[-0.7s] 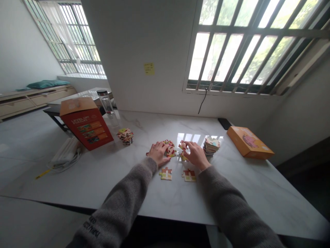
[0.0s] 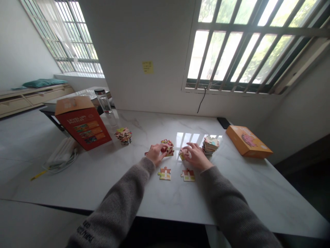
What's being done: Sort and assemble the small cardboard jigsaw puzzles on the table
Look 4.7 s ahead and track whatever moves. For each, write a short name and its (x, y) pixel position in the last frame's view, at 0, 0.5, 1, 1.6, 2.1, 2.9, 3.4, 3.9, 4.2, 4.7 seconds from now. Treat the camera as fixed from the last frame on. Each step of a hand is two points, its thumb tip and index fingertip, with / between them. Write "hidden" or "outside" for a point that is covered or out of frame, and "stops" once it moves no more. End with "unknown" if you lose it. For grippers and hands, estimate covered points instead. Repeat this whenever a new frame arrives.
pink and dark red puzzle piece: hidden hidden hidden hidden hidden (169, 149) (184, 150) (181, 150) (169, 159) (164, 163)
pale teal puzzle piece: hidden hidden hidden (169, 152) (172, 153) hidden hidden hidden hidden (183, 153)
green and orange puzzle piece: hidden (168, 150) (169, 151) (184, 152) hidden hidden hidden hidden hidden hidden
left hand: (166, 152)/(168, 148) (164, 153)/(165, 145) (166, 156)/(167, 149) (166, 155)/(167, 147) (165, 153)/(168, 147) (166, 154)/(169, 145) (165, 152)/(165, 142) (166, 152)/(166, 144) (157, 153)/(159, 151) (148, 161)/(151, 157)
right hand: (184, 153)/(183, 149) (186, 148)/(182, 147) (171, 155)/(169, 147) (189, 148)/(186, 147) (177, 151)/(173, 149) (172, 154)/(171, 147) (186, 146)/(183, 145) (183, 147)/(182, 147) (171, 155)/(173, 155) (168, 160)/(165, 157)

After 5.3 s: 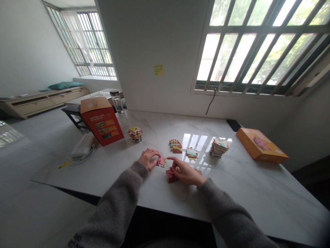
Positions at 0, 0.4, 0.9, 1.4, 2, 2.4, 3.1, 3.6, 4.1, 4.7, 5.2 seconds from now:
pink puzzle piece with green and yellow edge: (161, 162) (163, 162) (164, 161) (161, 159) (168, 175) (167, 176) (164, 172) (170, 172) (177, 174) (172, 176) (172, 175)
pink and dark red puzzle piece: (171, 175) (167, 174) (165, 177) (157, 169) stops
left hand: (156, 161)/(160, 158) (164, 165)/(163, 160) (165, 185)/(166, 174) (150, 173)/(155, 168) (153, 171)/(155, 167) stops
right hand: (172, 170)/(166, 160) (171, 169)/(169, 169) (176, 165)/(170, 164) (167, 164)/(165, 160) (170, 172)/(172, 166) (170, 182)/(164, 171) (166, 175)/(163, 174) (169, 174)/(166, 163) (177, 162)/(183, 171) (175, 171)/(178, 175) (173, 180)/(168, 168)

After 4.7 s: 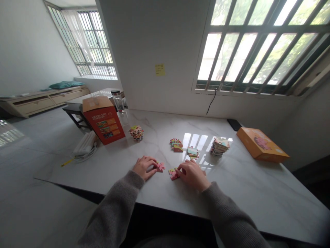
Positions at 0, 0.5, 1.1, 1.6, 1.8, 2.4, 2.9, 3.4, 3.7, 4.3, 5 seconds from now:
pink puzzle piece with green and yellow edge: (174, 174) (174, 173) (169, 168) (168, 167) (168, 167) (169, 167) stops
yellow and brown puzzle piece: (177, 147) (177, 147) (177, 147) (177, 147) (177, 147) (177, 147) (177, 147) (177, 147) (177, 147) (178, 146) (172, 159)
left hand: (156, 169)/(157, 167) (156, 170)/(157, 165) (155, 170)/(157, 166) (159, 174)/(164, 169) (160, 174)/(165, 170) (160, 175)/(166, 170) (160, 175)/(166, 170) (157, 170)/(162, 164) (159, 172)/(164, 164) (158, 171)/(162, 164) (155, 166)/(158, 164)
right hand: (177, 170)/(179, 173) (174, 177)/(169, 166) (168, 174)/(169, 165) (166, 171)/(168, 165) (166, 171)/(168, 166) (167, 171)/(167, 164) (187, 159)/(183, 157) (195, 158)/(192, 159) (188, 161)/(184, 160) (181, 152)/(179, 145) (175, 163)/(174, 160)

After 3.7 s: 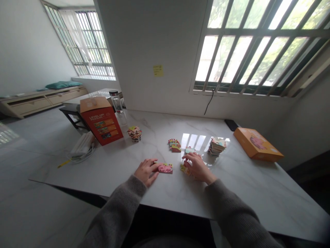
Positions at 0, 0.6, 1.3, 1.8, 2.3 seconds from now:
yellow and brown puzzle piece: (175, 147) (176, 146) (169, 159) (177, 165) (173, 169)
left hand: (156, 173)/(162, 164) (156, 171)/(159, 164) (153, 167)/(156, 165) (161, 182)/(168, 172) (157, 179)/(163, 173)
right hand: (185, 161)/(182, 160) (179, 152)/(177, 145) (173, 164)/(171, 160) (182, 170)/(177, 164) (179, 174)/(174, 171)

